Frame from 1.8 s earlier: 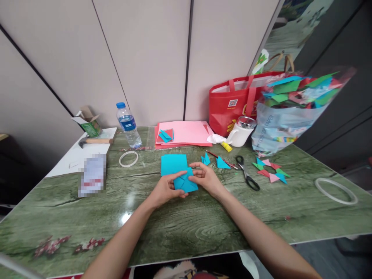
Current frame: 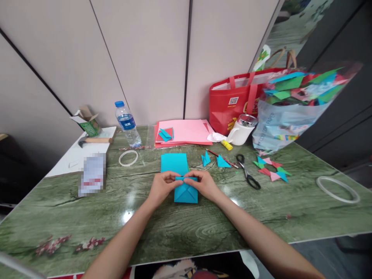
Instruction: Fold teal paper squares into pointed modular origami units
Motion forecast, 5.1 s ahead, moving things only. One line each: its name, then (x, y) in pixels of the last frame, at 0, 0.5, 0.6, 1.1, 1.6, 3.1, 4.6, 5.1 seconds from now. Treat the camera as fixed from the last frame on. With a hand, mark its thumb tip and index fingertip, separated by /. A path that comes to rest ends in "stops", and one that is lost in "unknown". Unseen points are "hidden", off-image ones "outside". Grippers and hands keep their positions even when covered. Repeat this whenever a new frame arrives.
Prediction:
teal folded origami unit: (186, 191) (187, 192) (187, 191) (188, 193) (186, 191) (186, 195) (184, 179) (184, 179)
left hand: (184, 182)/(181, 177) (184, 181)/(181, 179) (184, 181)/(181, 180) (183, 179)/(183, 182) (183, 178)/(182, 181) (183, 182)/(180, 186) (181, 175)/(180, 183) (183, 180)/(177, 170)
right hand: (185, 180)/(183, 179) (184, 179)/(184, 183) (184, 179)/(185, 183) (184, 180)/(184, 181) (186, 177)/(187, 181) (193, 183)/(183, 180) (186, 180)/(186, 173) (188, 175)/(186, 173)

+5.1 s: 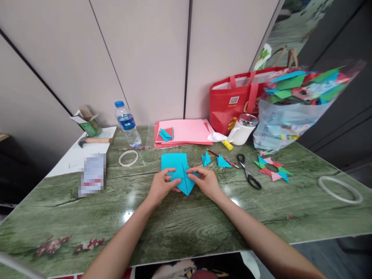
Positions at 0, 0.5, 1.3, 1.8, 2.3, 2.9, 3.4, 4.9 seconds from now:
teal folded origami unit: (184, 180) (184, 181) (186, 187) (184, 173) (184, 165) (185, 168) (183, 169) (183, 171)
left hand: (183, 180)/(177, 171) (180, 178)/(177, 169) (183, 180)/(183, 183) (179, 178)/(182, 173) (180, 180)/(182, 178) (180, 178)/(178, 177) (181, 178)/(178, 173) (181, 178)/(176, 172)
right hand: (189, 176)/(186, 174) (186, 180)/(186, 175) (189, 175)/(188, 175) (193, 176)/(188, 173) (190, 178)/(190, 177) (188, 178)/(189, 178) (188, 178)/(189, 173) (186, 179)/(193, 170)

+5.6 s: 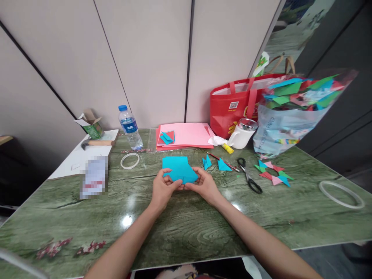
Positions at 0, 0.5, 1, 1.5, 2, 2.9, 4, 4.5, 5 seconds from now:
teal folded origami unit: (183, 174) (183, 174) (182, 176) (183, 176) (183, 177) (184, 176) (185, 185) (187, 185) (184, 182)
left hand: (183, 181)/(172, 171) (183, 180)/(172, 171) (182, 180)/(178, 174) (183, 181)/(177, 168) (181, 179)/(179, 176) (180, 178)/(180, 174) (185, 181)/(182, 182) stops
right hand: (185, 186)/(189, 172) (187, 183)/(195, 172) (186, 184)/(187, 179) (186, 183)/(187, 176) (188, 181)/(188, 175) (191, 179)/(192, 174) (186, 181)/(188, 180) (185, 182)/(189, 182) (187, 182)/(194, 173)

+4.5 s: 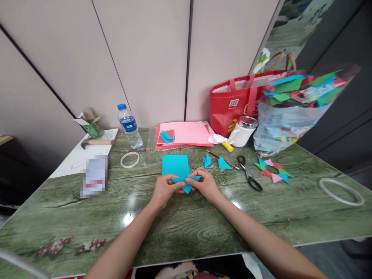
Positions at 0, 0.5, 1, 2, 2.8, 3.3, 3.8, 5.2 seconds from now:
teal folded origami unit: (187, 184) (184, 181) (185, 184) (182, 181) (183, 180) (183, 183) (186, 175) (187, 181)
left hand: (187, 183)/(182, 181) (185, 184)/(181, 182) (189, 187)/(184, 187) (183, 179)/(181, 174) (183, 179)/(182, 178) (185, 179)/(186, 178) (183, 181)/(184, 176) (185, 184)/(187, 187)
right hand: (185, 181)/(189, 180) (187, 180)/(194, 172) (188, 178)/(188, 176) (184, 185)/(182, 179) (188, 181)/(189, 179) (187, 181)/(184, 175) (191, 175)/(190, 171) (189, 180)/(192, 183)

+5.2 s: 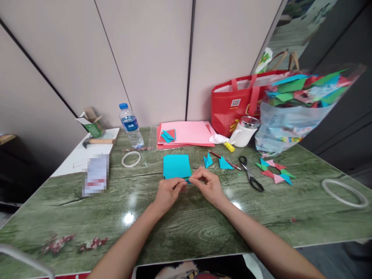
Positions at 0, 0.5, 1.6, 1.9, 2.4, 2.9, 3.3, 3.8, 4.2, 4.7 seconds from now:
teal folded origami unit: (188, 181) (191, 177) (183, 182) (184, 180) (192, 171) (218, 161) stops
teal paper square: (177, 166) (177, 166) (177, 166) (177, 166) (177, 166) (178, 167) (177, 167) (177, 167) (179, 169) (182, 176)
left hand: (186, 183)/(189, 187) (188, 180)/(187, 183) (186, 178)/(183, 183) (185, 177)/(183, 181) (184, 180)/(180, 180) (174, 180)/(174, 170) (175, 174)/(178, 174) (179, 177)/(163, 160) (183, 180)/(169, 157) (177, 173)/(177, 167)
right hand: (191, 180)/(193, 182) (189, 178)/(193, 176) (189, 177)/(191, 183) (191, 175)/(193, 180) (191, 174)/(192, 178) (193, 175)/(190, 165) (190, 179)/(186, 177) (189, 180)/(184, 178) (189, 182)/(188, 182) (190, 177)/(190, 174)

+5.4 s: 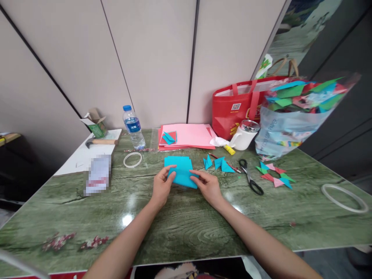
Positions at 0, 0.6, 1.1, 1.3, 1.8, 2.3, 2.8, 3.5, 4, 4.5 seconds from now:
teal paper square: (183, 177) (183, 178) (184, 178) (185, 178) (186, 178) (187, 181) (189, 183) (187, 183) (186, 184) (187, 180)
left hand: (177, 173)/(176, 167) (176, 172)/(174, 165) (176, 174)/(177, 169) (175, 174)/(179, 171) (176, 174)/(179, 172) (180, 178)/(183, 175) (181, 184)/(184, 174) (183, 183)/(187, 175) (182, 182)/(185, 177) (181, 180)/(184, 174)
right hand: (192, 178)/(189, 173) (192, 179)/(189, 174) (192, 178)/(189, 173) (192, 177)/(190, 172) (193, 176)/(192, 174) (193, 178)/(189, 176) (194, 178)/(191, 176) (193, 179)/(188, 176) (192, 179)/(189, 177) (188, 184)/(190, 171)

